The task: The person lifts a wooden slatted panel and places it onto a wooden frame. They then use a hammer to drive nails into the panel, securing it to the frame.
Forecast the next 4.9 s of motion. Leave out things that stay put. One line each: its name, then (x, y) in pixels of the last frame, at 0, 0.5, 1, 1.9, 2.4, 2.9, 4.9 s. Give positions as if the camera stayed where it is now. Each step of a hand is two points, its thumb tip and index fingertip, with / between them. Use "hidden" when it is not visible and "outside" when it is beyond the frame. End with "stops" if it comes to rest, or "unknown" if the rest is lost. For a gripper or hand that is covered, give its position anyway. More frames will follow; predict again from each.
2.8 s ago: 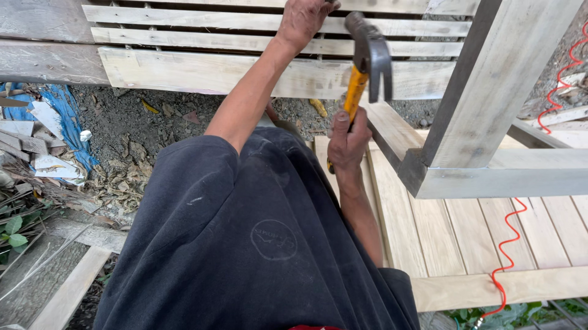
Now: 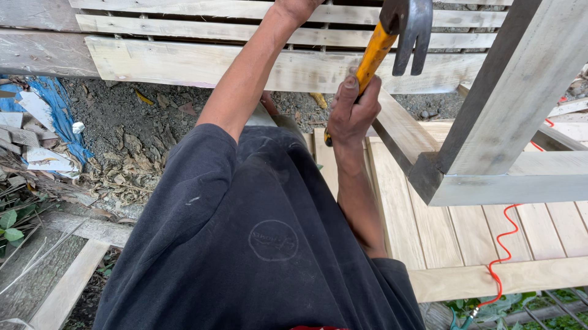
yellow-handled claw hammer: (379, 46) (348, 26) (338, 112) (335, 125) (340, 112) (369, 104) (352, 98)
metal nail punch: hidden hidden hidden hidden (325, 22) (339, 23) hidden
right hand: (351, 81)/(347, 75) (333, 63)/(336, 69) (327, 136)/(326, 138) (327, 145)/(327, 147) (329, 134)/(330, 134) (345, 115)/(349, 107) (337, 125)/(337, 128)

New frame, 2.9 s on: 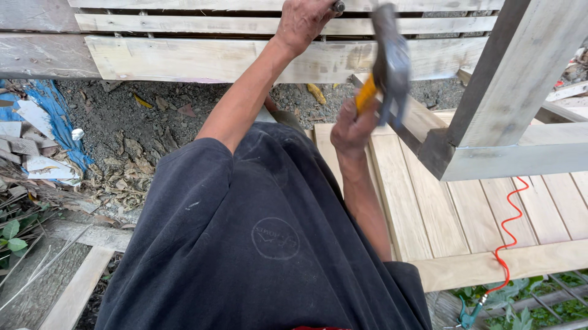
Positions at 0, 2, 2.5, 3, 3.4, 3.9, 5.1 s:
yellow-handled claw hammer: (373, 84) (354, 81) (348, 48) (352, 111) (349, 113) (348, 109) (352, 169)
metal nail punch: (337, 7) hidden hidden hidden (319, 18) (320, 18) (327, 27)
right hand: (349, 96)/(353, 90) (341, 109)/(341, 112) (337, 78)/(341, 83) (338, 135)/(337, 140) (336, 137)/(335, 143) (337, 133)/(338, 137) (338, 182)/(334, 193)

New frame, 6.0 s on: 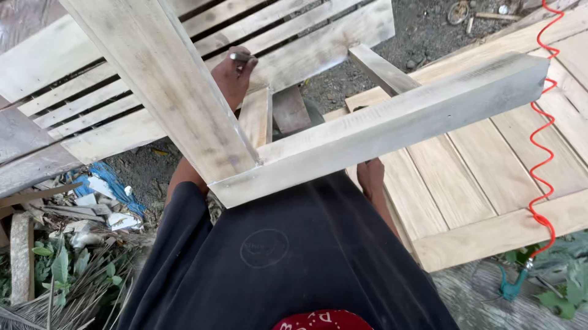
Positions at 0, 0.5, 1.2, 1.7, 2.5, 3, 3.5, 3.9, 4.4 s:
yellow-handled claw hammer: (362, 124) (382, 123) (451, 51) (423, 33) (435, 24) (444, 30) (435, 27) (425, 26) (447, 32)
metal nail punch: (240, 57) (275, 62) (323, 69) (316, 44) (319, 39) (315, 48) (321, 42) (323, 41) (348, 38)
left hand: (255, 71)/(246, 68) (240, 174)/(237, 167) (328, 45)/(317, 42) (329, 41)/(319, 41) (322, 29)/(312, 30) (331, 40)/(321, 41) (335, 35)/(323, 33) (337, 33)/(326, 35) (345, 41)/(341, 27)
right hand: (360, 165)/(363, 166) (367, 143)/(373, 142) (447, 64)/(450, 58) (437, 63)/(443, 67) (428, 43)/(424, 46) (454, 57)/(460, 62) (445, 52)/(452, 46) (439, 52)/(446, 44) (459, 51)/(445, 46)

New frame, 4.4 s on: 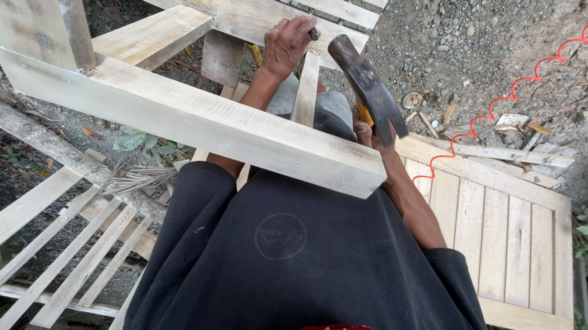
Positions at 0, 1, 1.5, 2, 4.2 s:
yellow-handled claw hammer: (367, 99) (375, 90) (367, 89) (371, 72) (359, 33)
left hand: (309, 34)/(314, 18) (306, 1)/outside (306, 2)/(299, 6) (318, 5)/outside outside
right hand: (362, 120)/(360, 108) (366, 115)/(366, 123) (360, 112)/(364, 116) (363, 99)/(367, 86) (356, 63)/(362, 69)

